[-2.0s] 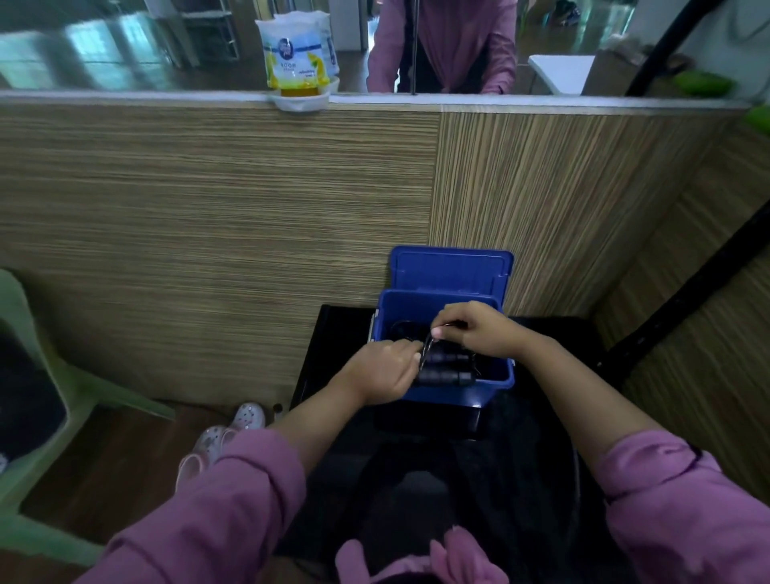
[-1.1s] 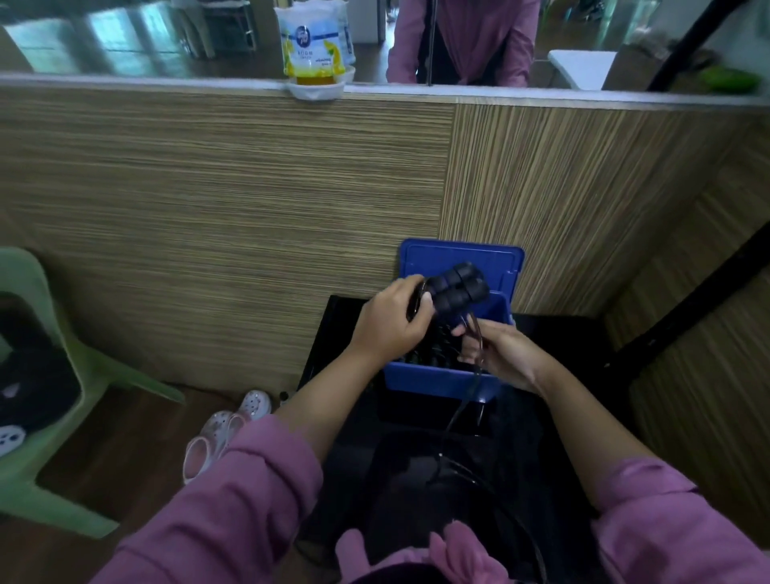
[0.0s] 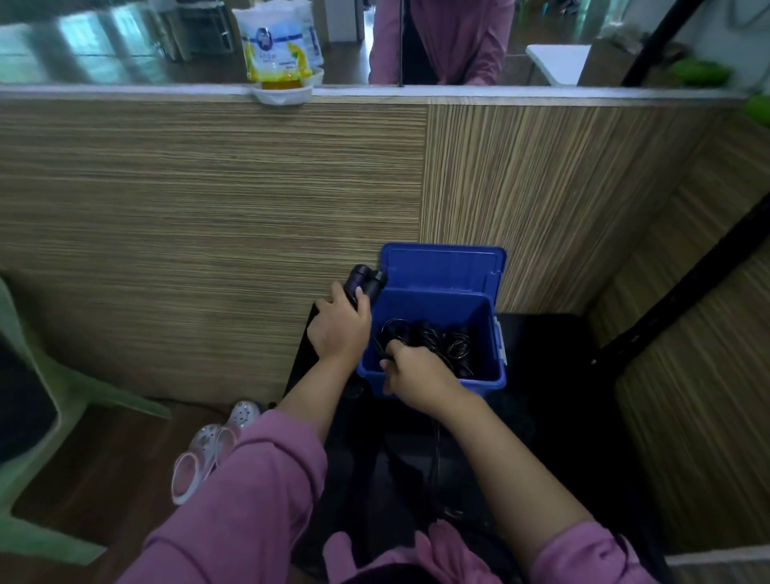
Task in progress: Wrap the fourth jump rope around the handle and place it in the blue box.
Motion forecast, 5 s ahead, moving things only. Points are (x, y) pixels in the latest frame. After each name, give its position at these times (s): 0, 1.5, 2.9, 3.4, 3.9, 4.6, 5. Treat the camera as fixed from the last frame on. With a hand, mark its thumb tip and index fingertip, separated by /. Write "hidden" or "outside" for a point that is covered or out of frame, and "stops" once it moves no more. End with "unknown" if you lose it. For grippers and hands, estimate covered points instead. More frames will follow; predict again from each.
black jump rope with blue-black handles: (354, 301) (394, 309) (381, 334) (410, 368) (392, 296) (347, 274) (364, 308)
left hand: (355, 290)/(331, 286) (395, 300)/(388, 286) (384, 332)/(375, 310) (411, 367)/(412, 335) (405, 297)/(386, 268) (355, 263)/(333, 251) (373, 307)/(349, 282)
right hand: (384, 361)/(392, 366) (412, 332)/(406, 338) (416, 312)/(415, 323) (423, 335)/(420, 335) (410, 314)/(398, 320) (399, 328)/(401, 346) (397, 349)/(400, 364)

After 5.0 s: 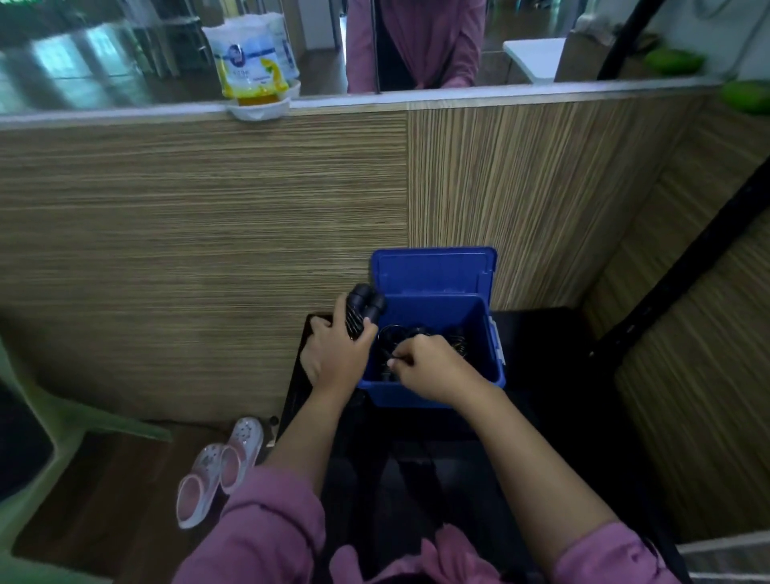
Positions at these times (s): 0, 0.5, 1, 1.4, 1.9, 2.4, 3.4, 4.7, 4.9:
black jump rope with blue-black handles: (357, 319) (408, 384) (403, 365) (376, 338) (348, 339) (364, 364) (429, 402) (401, 401) (412, 400)
left hand: (366, 318)/(341, 293) (416, 388)/(408, 353) (418, 368)/(407, 337) (396, 337)/(371, 312) (364, 335)/(332, 320) (378, 370)/(352, 344) (445, 412)/(446, 363) (400, 405)/(398, 372) (411, 387)/(402, 382)
right hand: (392, 359)/(397, 374) (419, 363)/(412, 362) (434, 346)/(422, 349) (419, 354)/(414, 361) (406, 376)/(398, 363) (416, 353)/(393, 355) (430, 353)/(443, 364) (433, 349)/(435, 345) (427, 348)/(433, 349)

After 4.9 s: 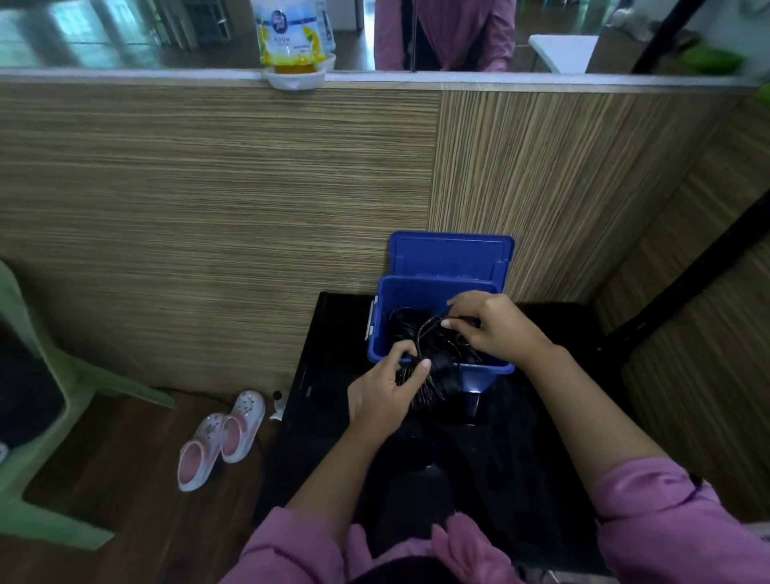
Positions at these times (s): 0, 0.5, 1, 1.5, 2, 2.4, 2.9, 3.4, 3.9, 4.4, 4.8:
black jump rope with blue-black handles: (426, 374) (410, 345) (409, 334) (412, 336) (411, 328) (405, 329) (416, 336) (428, 338) (437, 328) (443, 324) (435, 324)
left hand: (427, 361)/(417, 356) (396, 335)/(394, 336) (396, 314)/(391, 304) (399, 306)/(400, 297) (390, 295)/(392, 300) (380, 304)/(387, 294) (396, 327)/(406, 308) (415, 304)/(406, 308) (425, 326)/(410, 309) (432, 325)/(434, 329) (422, 325)/(417, 324)
right hand: (444, 326)/(450, 328) (431, 326)/(433, 330) (433, 327)/(428, 317) (439, 332)/(432, 327) (426, 328)/(430, 338) (427, 334)/(423, 337) (417, 344)/(440, 334) (424, 334)/(439, 313) (449, 321)/(447, 308) (455, 321)/(451, 300) (429, 375)/(443, 311)

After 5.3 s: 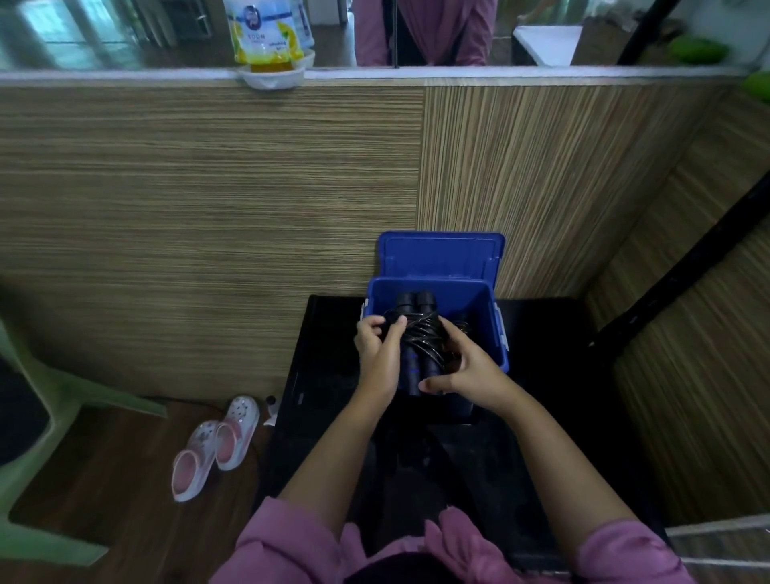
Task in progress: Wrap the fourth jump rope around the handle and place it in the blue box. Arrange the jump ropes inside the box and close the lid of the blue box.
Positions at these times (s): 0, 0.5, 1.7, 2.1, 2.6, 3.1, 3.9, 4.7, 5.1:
black jump rope with blue-black handles: (422, 337) (420, 346) (444, 323) (442, 321) (440, 319) (440, 320) (442, 324) hidden hidden
blue box lid with black handle: (440, 260) (440, 260) (440, 260) (440, 260) (440, 260) (440, 260) (444, 266) (435, 309) (434, 321)
blue plastic box with white latches: (434, 334) (434, 334) (434, 334) (435, 334) (437, 332) (437, 331) (436, 330) (430, 355) (432, 370)
left hand: (406, 312)/(394, 313) (396, 306)/(400, 317) (418, 277)/(414, 281) (382, 315)/(370, 291) (381, 312)/(367, 288) (382, 312)/(367, 288) (373, 309)/(368, 289) (370, 299)/(378, 302) (377, 317)/(363, 302)
right hand: (418, 391)/(428, 318) (443, 340)/(426, 326) (442, 330)/(456, 316) (443, 323)/(454, 320) (443, 324)/(457, 319) (445, 324)/(450, 290) (436, 247)/(441, 244) (429, 358)/(438, 343) (426, 321)/(433, 326)

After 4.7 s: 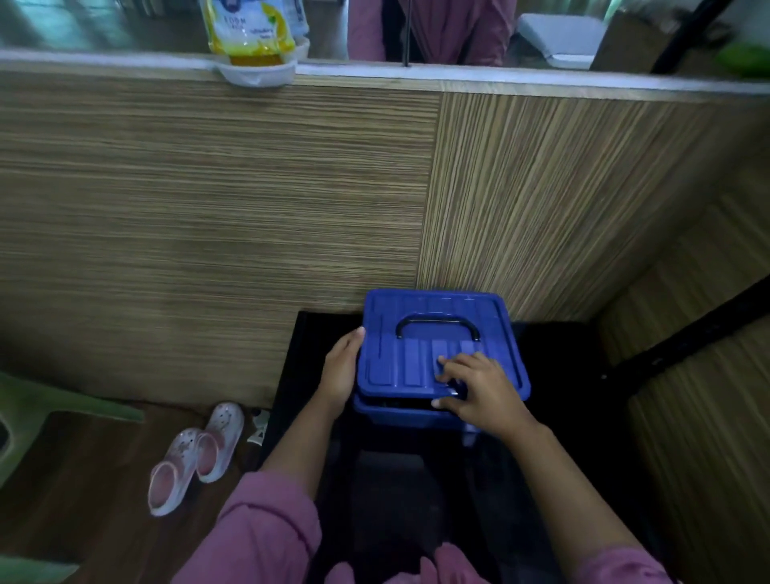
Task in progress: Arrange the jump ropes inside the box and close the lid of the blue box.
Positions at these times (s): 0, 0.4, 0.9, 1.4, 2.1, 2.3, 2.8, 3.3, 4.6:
blue box lid with black handle: (439, 343) (437, 355) (435, 359) (435, 358) (436, 358) (435, 359) (435, 359) (435, 360) (428, 331)
blue plastic box with white latches: (433, 397) (434, 412) (431, 420) (431, 420) (431, 420) (431, 420) (431, 420) (431, 420) (426, 389)
left hand: (367, 332)/(376, 333) (373, 350)/(358, 330) (374, 353)/(352, 342) (354, 339)/(360, 340) (369, 345)/(358, 332) (411, 346)/(407, 319) (431, 363)/(430, 341) (432, 365)/(432, 338) (410, 351)/(397, 322)
right hand: (432, 404)/(443, 387) (430, 363)/(437, 366) (397, 393)/(413, 321) (396, 392)/(411, 322) (396, 390)/(413, 320) (406, 380)/(420, 321) (459, 358)/(525, 341) (458, 363)/(507, 342) (448, 353)/(462, 328)

